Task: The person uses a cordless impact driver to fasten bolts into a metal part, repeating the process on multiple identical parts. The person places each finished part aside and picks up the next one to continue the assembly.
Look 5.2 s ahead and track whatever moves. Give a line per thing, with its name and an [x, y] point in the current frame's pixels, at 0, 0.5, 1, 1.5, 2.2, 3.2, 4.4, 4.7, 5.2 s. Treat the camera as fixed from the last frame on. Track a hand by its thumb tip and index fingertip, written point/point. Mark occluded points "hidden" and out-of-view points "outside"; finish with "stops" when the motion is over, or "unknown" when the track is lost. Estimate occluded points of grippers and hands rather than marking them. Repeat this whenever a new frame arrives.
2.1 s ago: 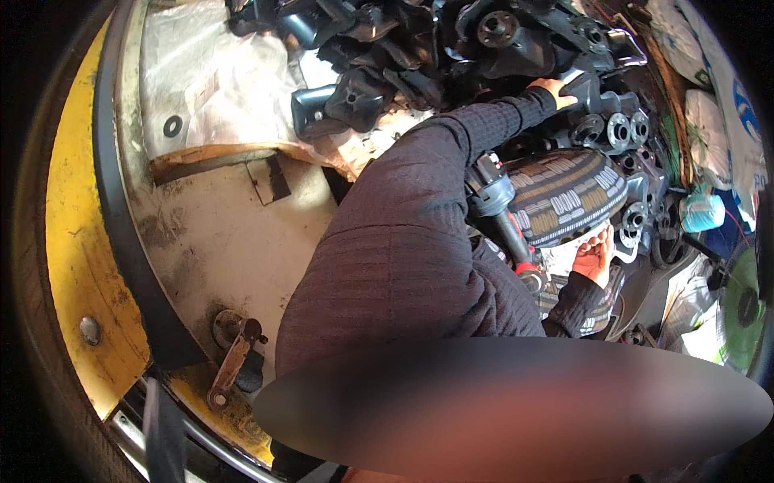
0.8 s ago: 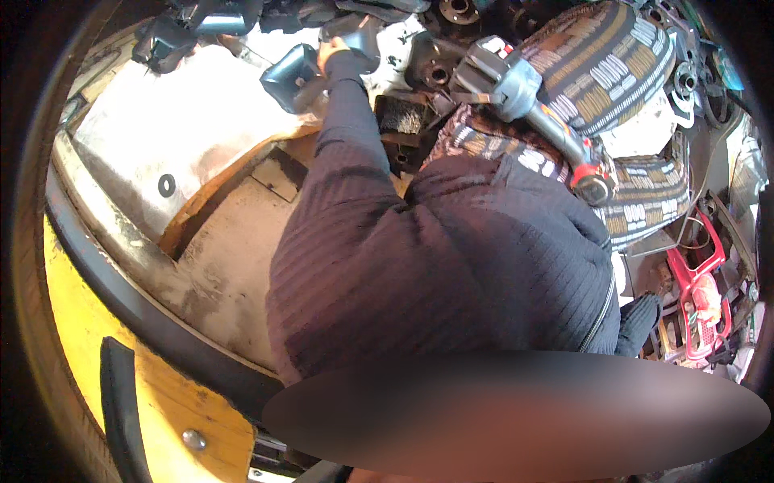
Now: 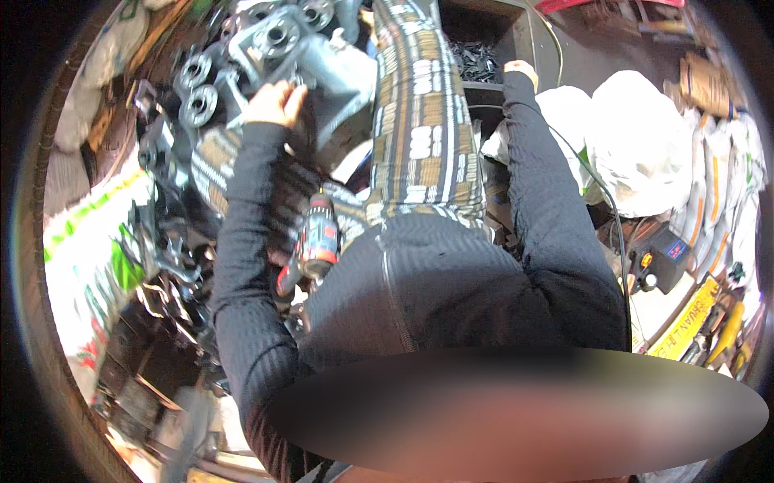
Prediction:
blue and red cordless driver: [314, 242] [314, 242] [314, 242] [314, 242] [314, 242] [264, 205] [247, 157] [248, 149] [240, 125]
dark square horn-shaped part: [327, 78] [329, 100] [335, 97] [330, 110] [328, 107] [303, 104] [321, 98] [321, 95] [323, 90]
round flange ring with holes: hidden hidden [482, 29] [313, 95] [321, 106] [309, 107] [321, 105] [321, 104] [314, 105]
left hand: [303, 89]/[290, 95] [323, 128]/[314, 122] [314, 131]/[307, 111] [293, 95]/[298, 87] [313, 92]/[310, 76] [293, 212]/[276, 179] [262, 181]/[245, 155] [265, 174]/[247, 145] [256, 150]/[247, 106]
right hand: [510, 64]/[513, 66] [443, 71]/[461, 69] [475, 44]/[483, 41] [347, 90]/[330, 78] [380, 93]/[368, 80] [343, 97]/[332, 89] [329, 95]/[335, 88] [329, 93]/[328, 87] [314, 89]/[313, 86]

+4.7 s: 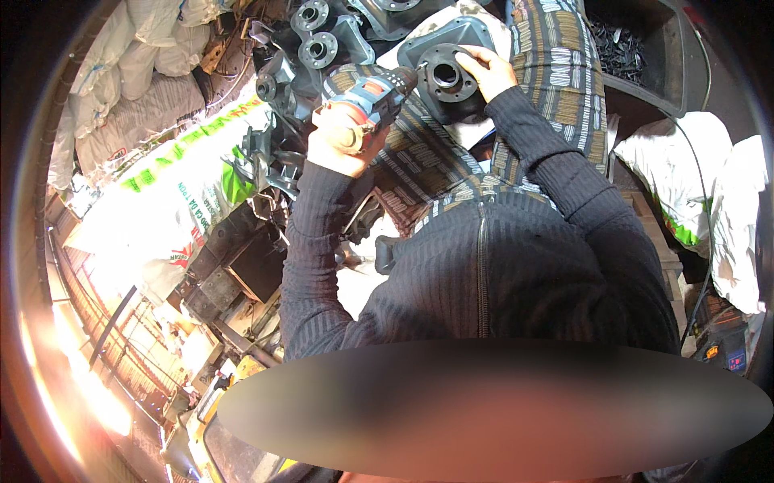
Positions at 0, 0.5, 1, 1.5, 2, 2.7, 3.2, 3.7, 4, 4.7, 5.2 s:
blue and red cordless driver: [366, 106] [356, 86] [356, 83] [363, 89] [374, 90] [431, 191] stops
handful of small bolts: hidden hidden hidden hidden hidden hidden hidden hidden [458, 223] [359, 200] [454, 133]
left hand: [381, 136]/[364, 105] [371, 116]/[361, 71] [366, 108]/[370, 74] [384, 112]/[372, 87] [393, 121]/[379, 94] [332, 228]/[330, 220] [462, 223]/[456, 221] [464, 218]/[461, 215] [456, 221]/[458, 219] [348, 208]/[350, 199] [443, 137]/[440, 127]
right hand: [458, 57]/[459, 49] [442, 51]/[442, 45] [447, 48]/[452, 42] [454, 63]/[458, 54] [452, 49]/[455, 42] [504, 26]/[479, 4] outside outside outside [386, 181]/[372, 166] [456, 111]/[443, 120]

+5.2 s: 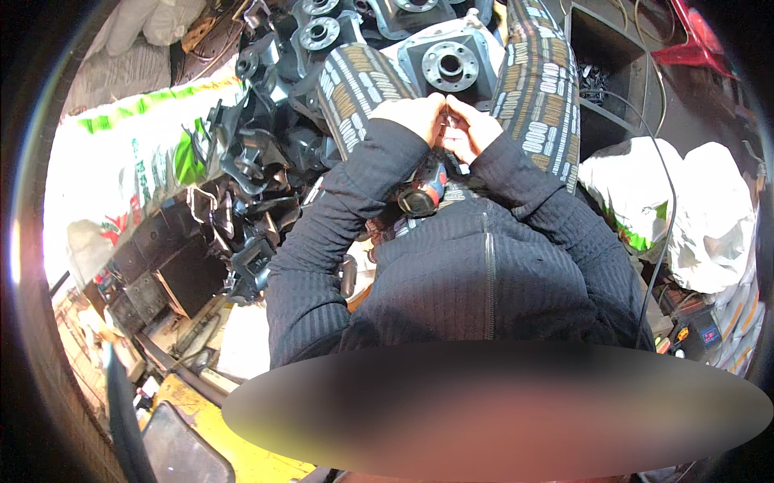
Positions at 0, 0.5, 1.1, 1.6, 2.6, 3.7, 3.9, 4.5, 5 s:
blue and red cordless driver: [423, 187] [423, 187] [423, 187] [423, 187] [423, 187] [423, 187] [423, 187] [423, 187] [410, 176]
dark square horn-shaped part: [450, 66] [464, 60] [463, 64] [467, 56] [452, 62] [459, 59] [462, 53] [459, 55] [447, 59]
handful of small bolts: [449, 121] [476, 101] hidden hidden hidden hidden hidden hidden hidden
left hand: [438, 122]/[436, 113] [446, 51]/[446, 43] [460, 54]/[451, 47] [469, 53]/[460, 31] [432, 88]/[431, 82] [461, 83]/[462, 78] [466, 80]/[472, 69] [462, 74]/[470, 60] [370, 197]/[386, 158]
right hand: [454, 101]/[439, 107] [479, 88]/[467, 80] [500, 74]/[471, 72] [497, 74]/[470, 71] [473, 99]/[454, 98] [491, 95]/[493, 70] [473, 86]/[479, 62] [462, 79]/[468, 60] [454, 77]/[461, 64]

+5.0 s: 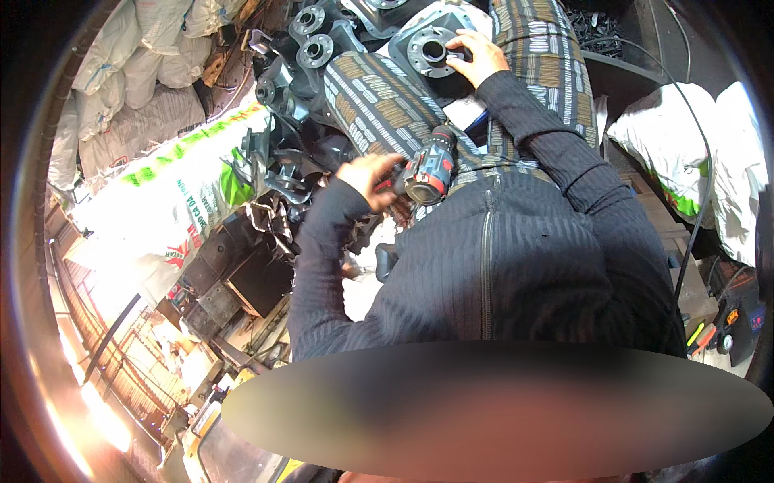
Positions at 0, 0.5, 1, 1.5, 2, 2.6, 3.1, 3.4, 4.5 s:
blue and red cordless driver: [426, 169] [370, 110] [383, 78] [385, 62] [391, 71] [409, 18] [421, 22] [414, 34] [374, 81]
dark square horn-shaped part: [438, 45] [437, 47] [435, 43] [434, 42] [435, 46] [442, 64] [441, 71] [443, 69] [432, 47]
left hand: [390, 196]/[399, 157] [391, 132]/[386, 109] [399, 106]/[400, 78] [402, 94]/[405, 62] [401, 102]/[397, 80] [400, 56]/[401, 35] [411, 52]/[421, 29] [410, 72]/[406, 49] [397, 111]/[386, 84]
right hand: [451, 61]/[453, 46] [453, 60]/[459, 54] [452, 63]/[456, 56] [454, 53]/[450, 45] [450, 48]/[450, 42] [447, 46]/[450, 44] [450, 45]/[451, 46] [449, 45]/[450, 44] [456, 51]/[456, 35]

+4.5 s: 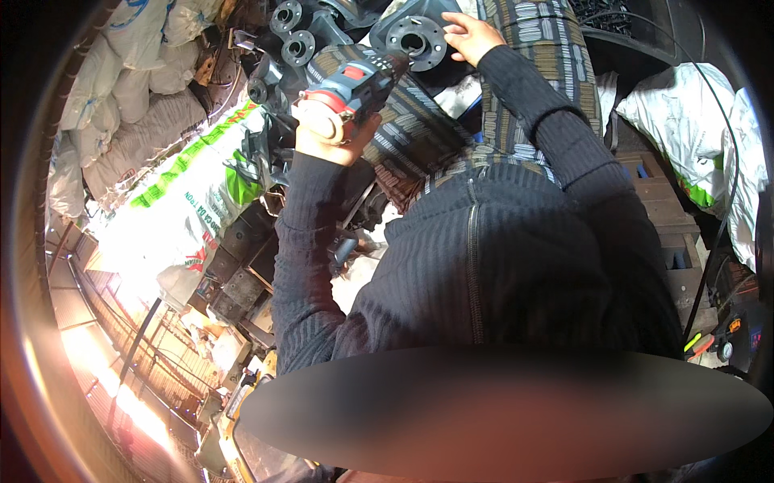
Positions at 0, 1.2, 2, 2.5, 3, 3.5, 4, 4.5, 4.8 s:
blue and red cordless driver: [348, 94] [370, 77] [378, 68] [380, 68] [377, 64] [369, 56] [365, 122] [429, 164] [429, 164]
handful of small bolts: hidden hidden hidden hidden hidden hidden hidden [476, 43] [464, 57]
left hand: [378, 120]/[364, 90] [372, 112]/[367, 91] [351, 80]/[389, 36] [357, 87]/[373, 47] [352, 89]/[358, 59] [357, 87]/[352, 66] [358, 152]/[359, 132] [402, 91]/[390, 73] [425, 59]/[414, 52]
right hand: [442, 34]/[442, 16] [434, 60]/[439, 56] [429, 57]/[432, 58] [425, 60]/[429, 59] [429, 59]/[432, 57] [431, 55]/[444, 45] [432, 47]/[430, 41] [468, 27]/[460, 28] [457, 40]/[442, 38]

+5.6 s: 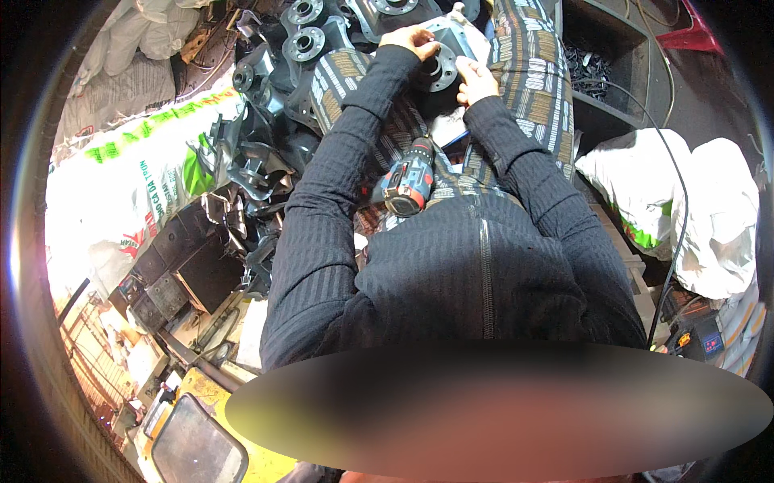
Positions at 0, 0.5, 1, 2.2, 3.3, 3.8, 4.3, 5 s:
blue and red cordless driver: [409, 180] [409, 180] [409, 180] [409, 180] [344, 150] [347, 153] [343, 144] [364, 103]
dark square horn-shaped part: [445, 54] [430, 53] [441, 56] [439, 57] [429, 62] stops
left hand: [439, 46]/[429, 36] [486, 104]/[487, 83] [441, 93]/[430, 38] [452, 87]/[440, 39] [355, 178]/[358, 157] [359, 180]/[362, 162] [356, 166]/[359, 144] [357, 134]/[359, 120]
right hand: [457, 62]/[456, 62] [485, 69]/[469, 68] [462, 85]/[455, 67] [460, 85]/[454, 70] [464, 105]/[452, 93] [453, 111]/[439, 100] [456, 95]/[443, 93] [439, 85]/[443, 100]

